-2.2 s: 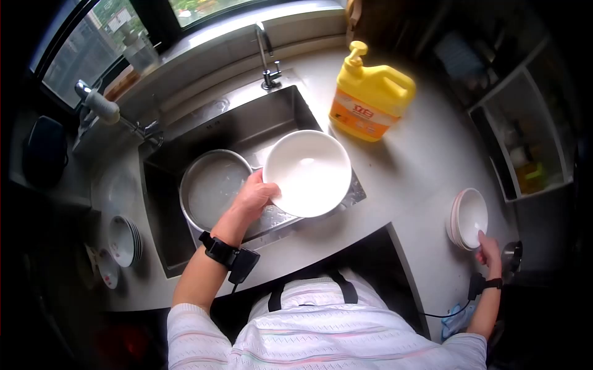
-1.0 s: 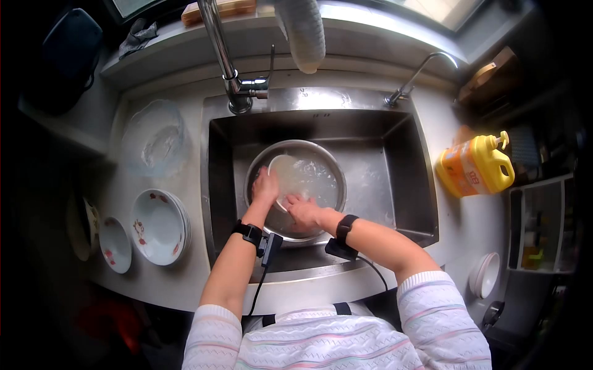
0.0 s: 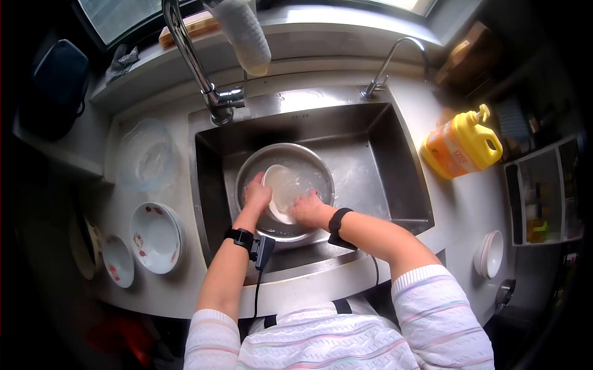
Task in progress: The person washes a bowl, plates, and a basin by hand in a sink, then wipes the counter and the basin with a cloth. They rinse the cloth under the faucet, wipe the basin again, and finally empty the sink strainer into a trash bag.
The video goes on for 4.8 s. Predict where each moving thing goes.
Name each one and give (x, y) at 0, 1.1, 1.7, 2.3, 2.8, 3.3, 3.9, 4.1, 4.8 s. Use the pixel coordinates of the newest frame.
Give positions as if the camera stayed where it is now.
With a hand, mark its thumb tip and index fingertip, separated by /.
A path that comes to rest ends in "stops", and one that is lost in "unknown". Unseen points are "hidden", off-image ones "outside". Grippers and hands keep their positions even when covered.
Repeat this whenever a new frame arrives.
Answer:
large white bowl: (284, 193) (457, 169) (491, 255) (496, 254) stops
orange flower-shaped plate: hidden (517, 183) (499, 157) (510, 229) (494, 229) (462, 223) (293, 179) (284, 188) (371, 136)
orange flower-shaped plate: hidden hidden hidden (464, 219) (447, 218) (411, 210) (243, 199) (240, 199) (328, 193)
orange flower-shaped plate: hidden hidden hidden (472, 222) (457, 222) (421, 214) (241, 202) (237, 202) (328, 195)
left hand: (268, 186)/(265, 170) (437, 208)/(433, 200) (470, 168)/(479, 151) (457, 224)/(459, 221) (443, 218)/(447, 197) (409, 207)/(399, 193) (229, 213)/(212, 191) (222, 211)/(207, 189) (307, 195)/(303, 175)
right hand: (302, 215)/(294, 207) (499, 200)/(503, 188) (505, 270)/(499, 270) (518, 259)/(514, 264) (464, 231)/(461, 228) (442, 225)/(429, 219) (322, 167)/(321, 164) (309, 190)/(305, 187) (390, 154)/(386, 152)

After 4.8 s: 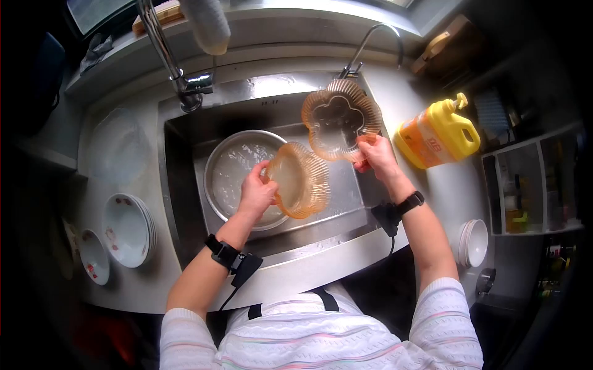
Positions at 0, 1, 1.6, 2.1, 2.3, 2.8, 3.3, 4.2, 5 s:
orange flower-shaped plate: (341, 120) (442, 149) (490, 141) (301, 175) (188, 205) (173, 211) (256, 205) (266, 199) (259, 198)
orange flower-shaped plate: (297, 180) (337, 179) stops
small white dishcloth: hidden hidden hidden hidden hidden (255, 177) (267, 164) (253, 190) (253, 197)
left hand: (275, 182)/(271, 161) (371, 148)/(359, 135) (440, 124)/(434, 119) (238, 167)/(240, 149) (180, 198)/(177, 183) (188, 196)/(183, 190) (224, 181)/(233, 179) (218, 179)/(222, 170) (215, 175)/(215, 169)
right hand: (361, 141)/(357, 138) (447, 137)/(438, 136) (452, 79)/(439, 88) (394, 145)/(385, 147) (262, 187)/(256, 173) (261, 165)/(261, 167) (238, 184)/(231, 173) (267, 195)/(261, 194) (261, 200)/(256, 196)

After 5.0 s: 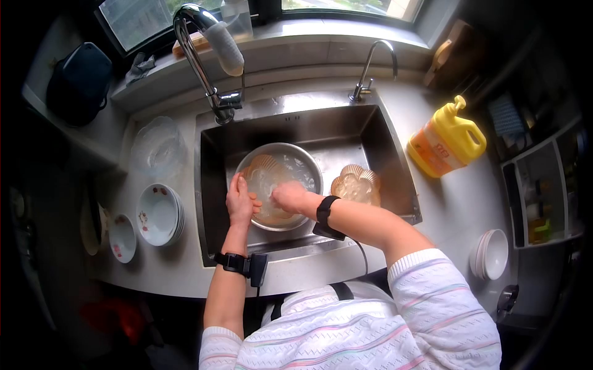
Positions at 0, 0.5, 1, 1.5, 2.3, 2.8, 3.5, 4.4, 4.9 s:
orange flower-shaped plate: (270, 186) (271, 186) (267, 188) (276, 190) (306, 163) (375, 166) (455, 207) (450, 205) (450, 205)
orange flower-shaped plate: (356, 186) (356, 186) (356, 186) (356, 186) (356, 186) (356, 186) (360, 189) (258, 170) (263, 189)
small white dishcloth: (274, 199) (254, 195) (292, 192) hidden hidden hidden hidden hidden (275, 174)
left hand: (241, 175)/(241, 171) (241, 176)/(239, 170) (245, 183)/(244, 167) (258, 175)/(254, 173) (282, 158)/(293, 143) (352, 170)/(350, 162) (340, 172)/(336, 173) (250, 186)/(246, 172) (251, 195)/(235, 176)
right hand: (281, 201)/(277, 199) (260, 207)/(256, 202) (298, 197)/(293, 194) (266, 198)/(260, 197) (321, 157)/(321, 148) (407, 177)/(408, 171) (461, 227)/(457, 226) (316, 187)/(313, 182) (274, 171)/(273, 170)

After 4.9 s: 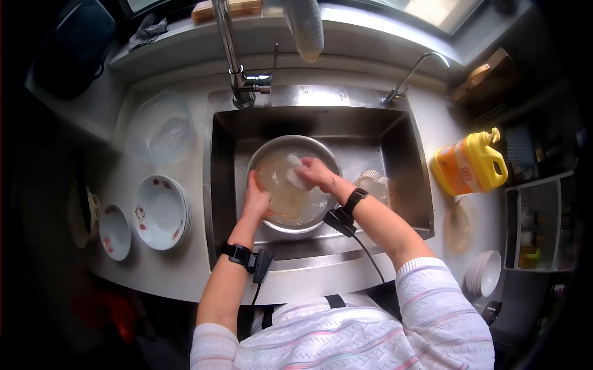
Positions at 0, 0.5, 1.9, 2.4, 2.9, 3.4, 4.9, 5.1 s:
orange flower-shaped plate: (281, 187) (284, 188) (326, 153) (458, 219) (459, 229) stops
orange flower-shaped plate: (372, 189) (372, 189) (372, 189) (372, 189) (370, 194) (347, 172) (288, 188) (290, 185)
small white dishcloth: (296, 171) (275, 203) hidden hidden hidden hidden (291, 181) (303, 173)
left hand: (267, 192)/(249, 168) (267, 175)/(255, 163) (311, 145)/(309, 144) (373, 205)/(369, 186) (354, 195)/(352, 190) (323, 175)/(321, 154) (265, 181)/(273, 158) (268, 180)/(275, 154)
right hand: (296, 168)/(292, 166) (284, 207)/(279, 204) (370, 165)/(369, 153) (477, 233)/(480, 222) (478, 240)/(475, 237) (448, 218)/(440, 218) (294, 186)/(293, 186) (312, 174)/(311, 171)

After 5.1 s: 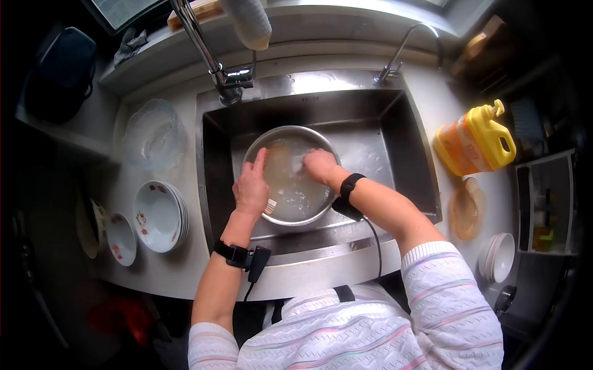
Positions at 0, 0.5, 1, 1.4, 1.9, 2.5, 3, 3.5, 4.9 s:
orange flower-shaped plate: (281, 178) (289, 179) (292, 175) (288, 162) (314, 161) (463, 194) (461, 202) stops
small white dishcloth: (298, 164) (274, 173) (332, 150) (327, 188) (385, 201) (426, 216) (404, 210) (376, 203) (298, 209)
brown rag: hidden hidden hidden hidden hidden (493, 343) hidden hidden (475, 344)
left hand: (259, 175)/(263, 148) (263, 175)/(263, 147) (257, 165)/(258, 143) (262, 164)/(259, 153) (295, 158)/(312, 143) (467, 181)/(471, 168) (449, 209)/(451, 188) (282, 195)/(278, 183) (300, 206)/(296, 200)
right hand: (308, 164)/(307, 161) (280, 178)/(276, 171) (334, 142)/(328, 138) (324, 177)/(320, 179) (392, 206)/(389, 200) (403, 218)/(405, 212) (398, 220)/(401, 209) (384, 197)/(378, 191) (467, 325)/(475, 330)

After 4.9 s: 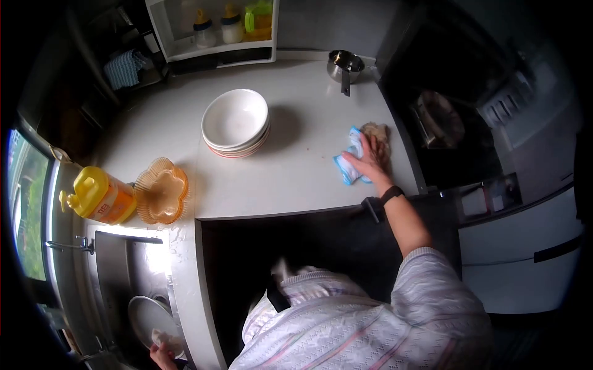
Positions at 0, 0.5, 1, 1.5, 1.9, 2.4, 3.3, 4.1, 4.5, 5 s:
small white dishcloth: (166, 340) (168, 342) (162, 342) (148, 342) hidden hidden hidden hidden hidden hidden
white cloth with blue trim: (351, 159) (265, 197) (170, 284) (139, 330) (155, 331) (158, 335) (160, 335) (140, 334) (137, 339) (144, 316)
brown rag: (376, 142) (274, 168) (138, 270) (116, 354) (147, 339) hidden hidden (137, 355) (137, 355) hidden
left hand: (162, 340)/(161, 339) (164, 342)/(160, 340) (162, 346)/(158, 342) (147, 346)/(144, 343) (162, 339)/(150, 332) (148, 338)/(158, 334) (146, 338)/(152, 335) (142, 333)/(135, 329) (132, 347)/(133, 342) (144, 335)/(149, 329)
right hand: (343, 154)/(363, 131) (271, 183)/(271, 173) (166, 273)/(162, 265) (119, 330)/(118, 325) (162, 328)/(150, 324) (153, 333)/(155, 329) (146, 334)/(151, 332) (128, 338)/(132, 337) (134, 332)/(136, 326) (139, 342)/(142, 337)

